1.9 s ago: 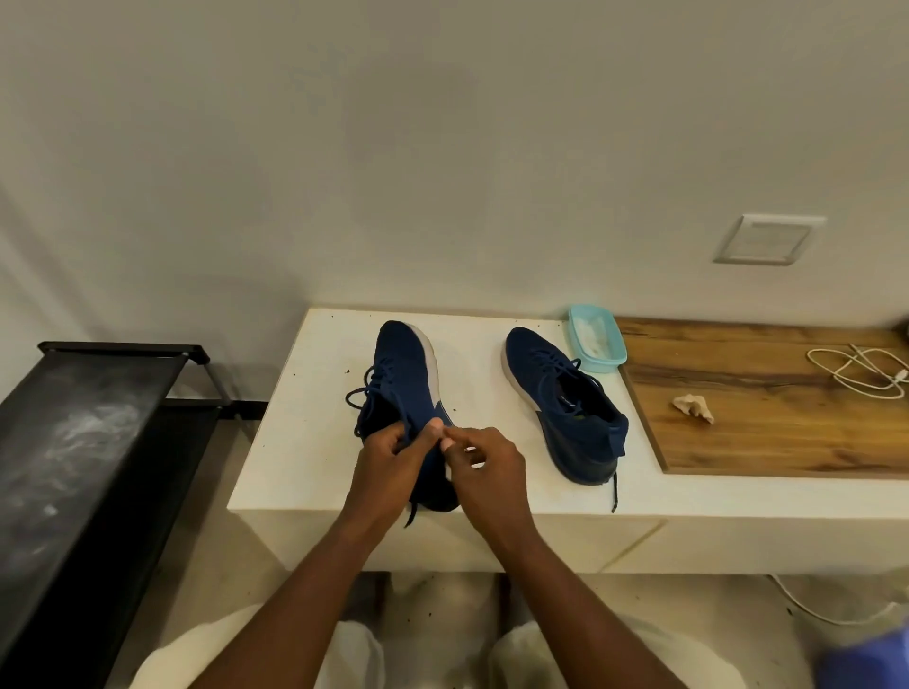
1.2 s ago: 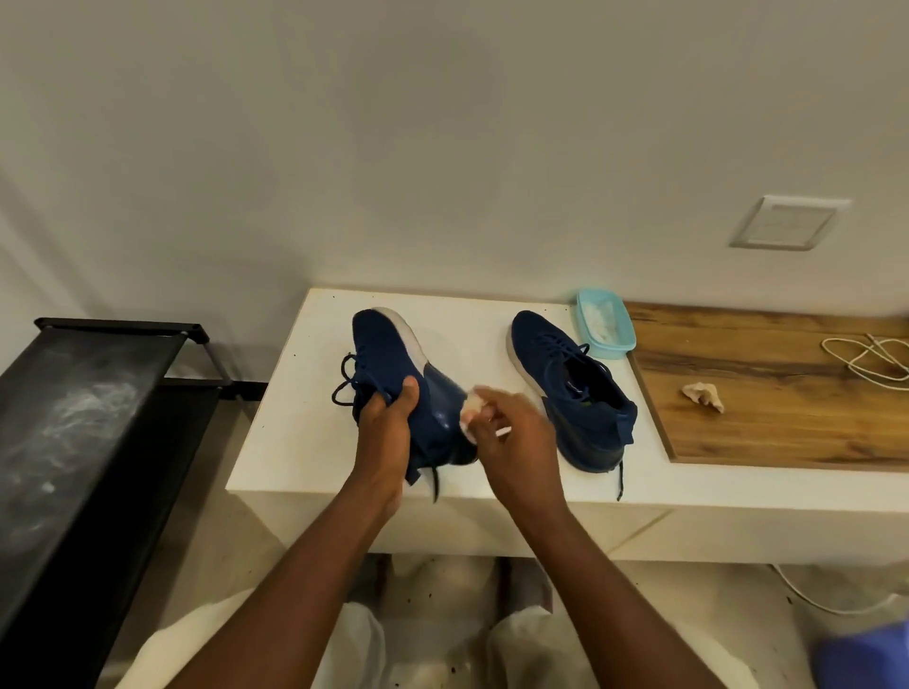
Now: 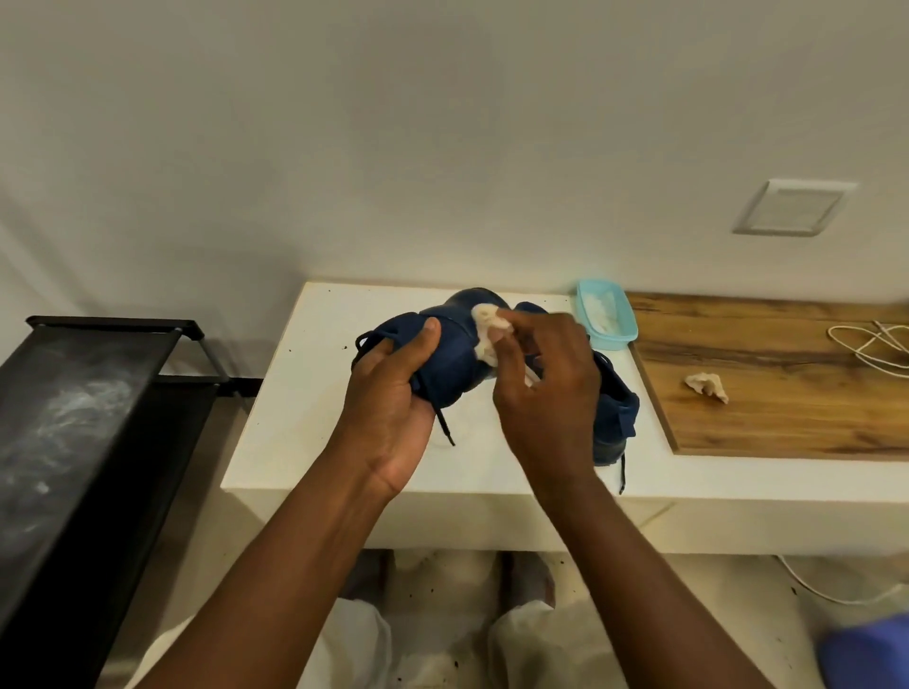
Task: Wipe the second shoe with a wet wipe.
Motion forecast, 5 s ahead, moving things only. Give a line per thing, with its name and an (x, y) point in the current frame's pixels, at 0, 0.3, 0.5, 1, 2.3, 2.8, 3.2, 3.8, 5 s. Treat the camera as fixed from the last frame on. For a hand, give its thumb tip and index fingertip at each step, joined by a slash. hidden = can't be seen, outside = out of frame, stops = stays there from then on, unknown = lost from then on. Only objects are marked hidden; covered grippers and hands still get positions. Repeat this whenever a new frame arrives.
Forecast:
navy blue lace-up sneaker: (438, 341) (444, 327) (437, 337) (436, 337) (425, 378) (421, 391) (437, 414) (415, 438) (433, 434)
white wet wipe: (490, 331) (432, 360) (476, 332) (444, 360) (521, 347) (487, 390) (485, 428) (465, 378) (441, 387)
left hand: (437, 329)/(444, 319) (419, 321)/(433, 323) (425, 337)/(442, 326) (441, 357)/(450, 345) (451, 385)/(457, 352) (476, 418)/(479, 393) (445, 437)/(436, 456) (432, 402)/(420, 348) (426, 417)/(441, 392)
right hand: (506, 337)/(504, 324) (455, 369)/(442, 359) (484, 345)/(478, 334) (451, 368)/(441, 365) (537, 346)/(531, 336) (496, 389)/(483, 411) (484, 409)/(476, 411) (472, 380)/(469, 357) (448, 386)/(436, 389)

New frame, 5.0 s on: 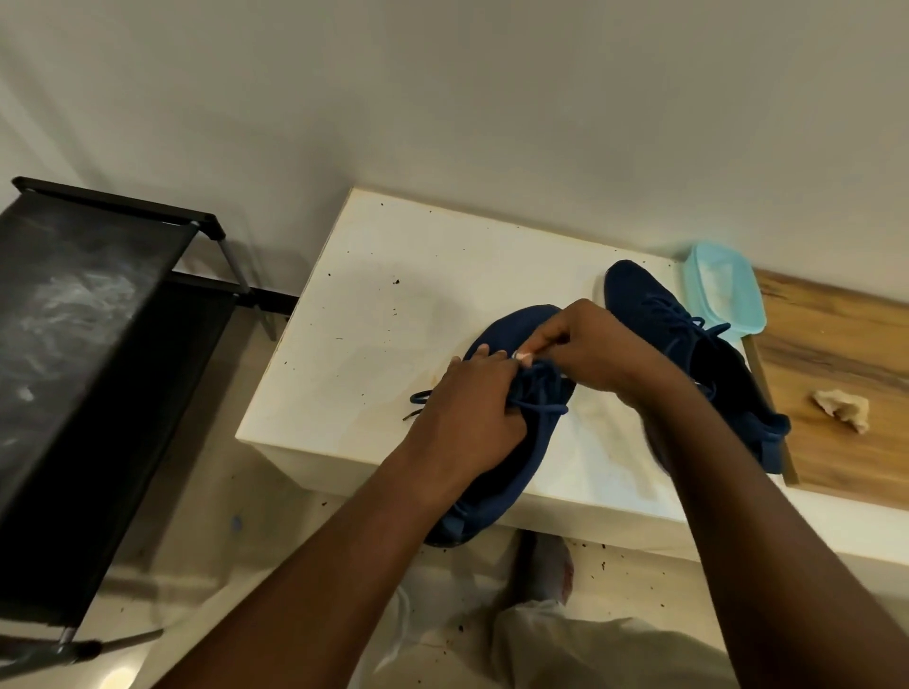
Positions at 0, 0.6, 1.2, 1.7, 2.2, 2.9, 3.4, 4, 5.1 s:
navy blue lace-up sneaker: (508, 419) (500, 419) (494, 418) (495, 415) (484, 394) stops
white wet wipe: (523, 358) (552, 363) (524, 369) (553, 354) (513, 371) (535, 368) (499, 397) (532, 364) (517, 358)
left hand: (504, 398)/(523, 365) (502, 357)/(508, 332) (477, 362)/(509, 332) (490, 345)/(514, 335) (468, 320)/(482, 306) (469, 332)/(485, 308) (466, 331)/(483, 306) stops
right hand: (532, 358)/(516, 360) (551, 355)/(542, 358) (536, 372)/(522, 371) (571, 355)/(555, 351) (537, 386)/(515, 382) (562, 385)/(539, 380) (526, 412)/(501, 409) (556, 381)/(534, 368) (514, 375)/(515, 368)

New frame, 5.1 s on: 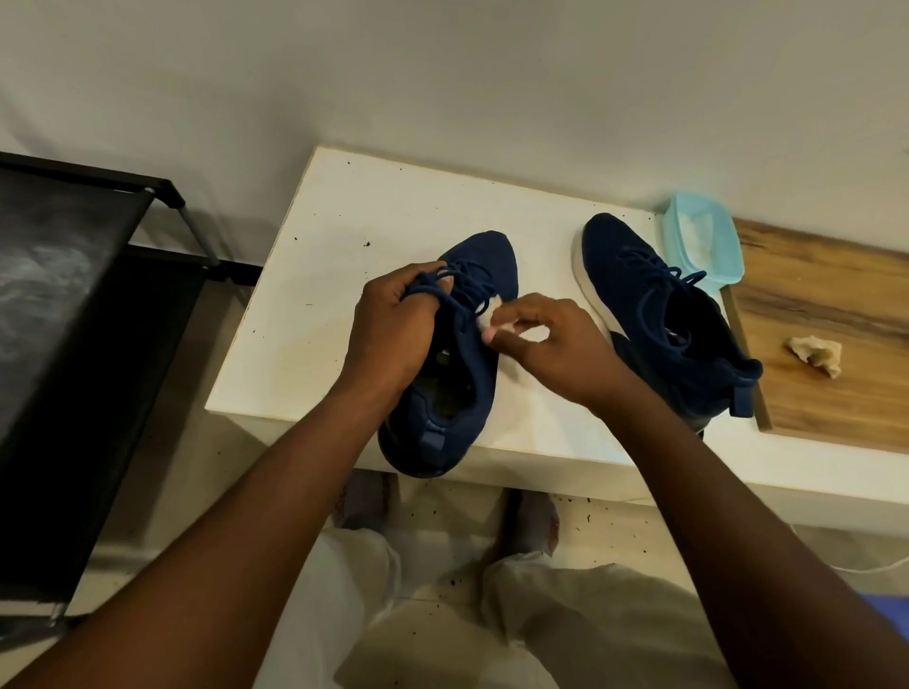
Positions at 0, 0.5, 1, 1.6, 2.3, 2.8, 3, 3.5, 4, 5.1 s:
navy blue lace-up sneaker: (453, 352) (452, 350) (448, 343) (455, 352) (455, 351) (452, 350) (447, 344) (425, 323) (423, 320) (451, 314)
white wet wipe: (490, 315) (507, 288) (460, 368) (501, 307) (492, 320) (481, 358) (481, 362) (466, 351) (451, 355) (552, 293)
left hand: (439, 282)/(455, 263) (444, 273)/(457, 260) (436, 284)/(453, 263) (446, 278)/(457, 262) (447, 280)/(459, 265) (436, 275)/(454, 263) (426, 270)/(443, 256) (387, 257)/(397, 240) (385, 258)/(397, 239) (467, 333)/(436, 285)
right hand: (488, 333)/(489, 326) (509, 311)/(500, 301) (466, 364)/(457, 368) (499, 318)/(501, 320) (494, 325)/(491, 328) (484, 361)/(479, 364) (488, 363)/(481, 366) (468, 365)/(467, 358) (466, 372)/(456, 362) (561, 311)/(552, 301)

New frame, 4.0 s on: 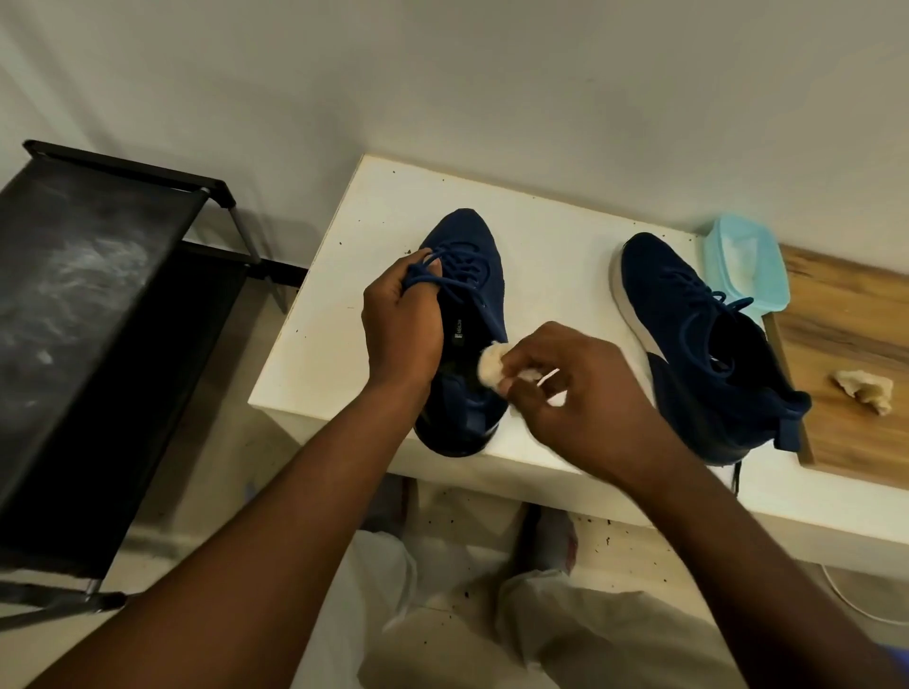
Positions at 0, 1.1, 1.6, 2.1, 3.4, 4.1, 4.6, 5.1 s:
navy blue lace-up sneaker: (463, 330) (493, 325) (481, 312) (491, 328) (503, 319) (503, 313) (509, 310) (510, 305)
white wet wipe: (493, 367) (596, 310) (597, 322) (561, 297) (555, 317) (483, 390) (523, 344) (526, 341)
left hand: (430, 267)/(444, 249) (509, 345)/(480, 296) (529, 303)/(496, 287) (522, 301)/(500, 327) (491, 326)/(464, 291) (473, 328)/(459, 309) (468, 341)/(463, 315) (459, 315)/(437, 247)
right hand: (507, 384)/(498, 374) (604, 330)/(594, 319) (606, 324)/(591, 303) (581, 302)/(563, 284) (569, 327)/(560, 318) (519, 401)/(506, 406) (549, 347)/(538, 351) (551, 348)/(539, 332)

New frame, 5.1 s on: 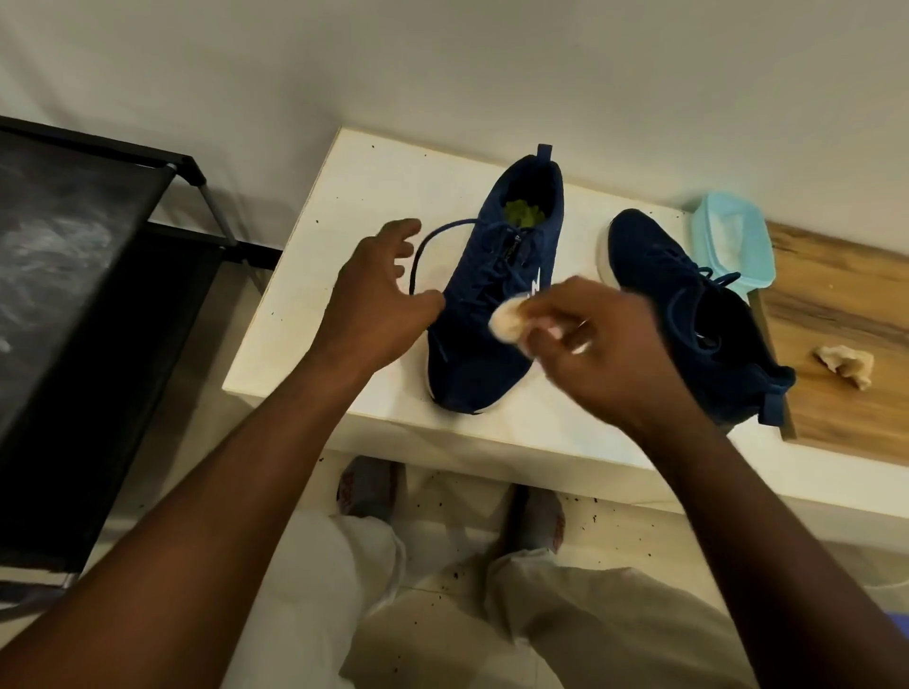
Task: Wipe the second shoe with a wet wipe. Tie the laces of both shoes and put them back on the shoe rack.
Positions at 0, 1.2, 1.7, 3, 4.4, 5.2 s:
navy blue lace-up sneaker: (494, 284) (492, 293) (482, 278) (479, 351) (494, 342) (494, 342)
white wet wipe: (510, 320) (530, 317) (571, 274) (581, 415) (677, 318) (861, 378)
left hand: (441, 295)/(418, 223) (405, 290)/(398, 263) (543, 313)/(552, 244) (646, 373)/(576, 378) (704, 354)/(705, 294) (864, 346)/(871, 295)
right hand: (535, 326)/(523, 310) (554, 319)/(539, 306) (576, 296)/(572, 264) (580, 408)/(571, 418) (716, 311)/(704, 294) (900, 390)/(892, 366)

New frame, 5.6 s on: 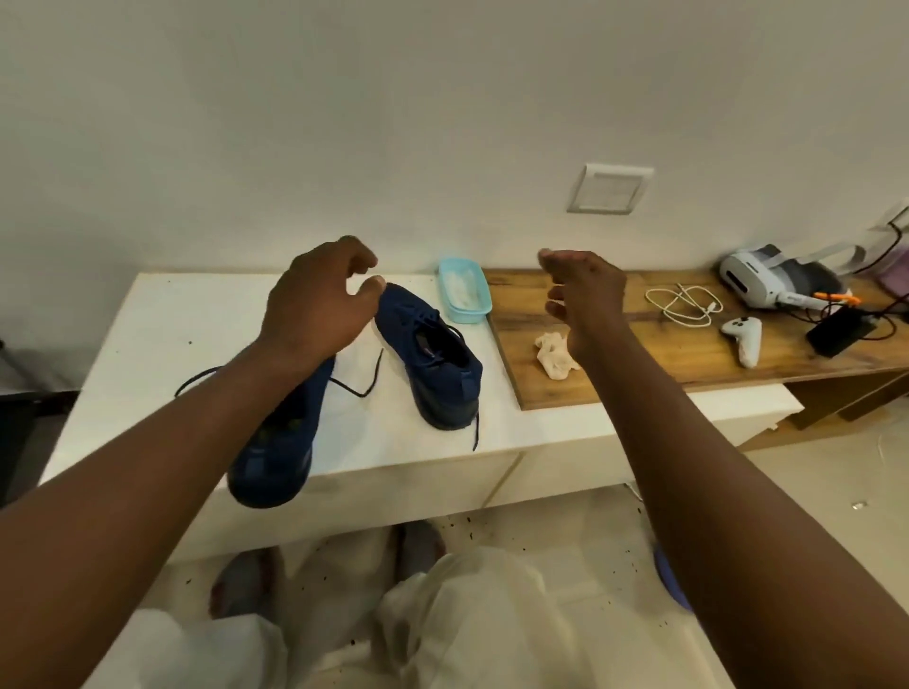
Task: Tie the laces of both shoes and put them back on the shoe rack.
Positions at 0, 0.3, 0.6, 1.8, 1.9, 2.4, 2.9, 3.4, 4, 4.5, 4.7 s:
left hand: (380, 279)/(375, 265) (224, 317)/(210, 359) (232, 346)/(238, 393) (246, 282)/(264, 318) (238, 288)/(262, 306) (261, 329)/(270, 321) (255, 309)/(264, 298) (237, 294)/(249, 285) (214, 275)/(236, 284) (171, 341)/(147, 359) (247, 357)/(258, 333)
right hand: (543, 257)/(545, 264) (337, 338)/(342, 343) (292, 345)/(312, 384) (279, 274)/(295, 257) (281, 288)/(278, 286) (276, 340)/(271, 306) (286, 325)/(295, 321) (284, 332)/(279, 312) (292, 316)/(312, 313) (324, 347)/(316, 325) (294, 353)/(291, 338)

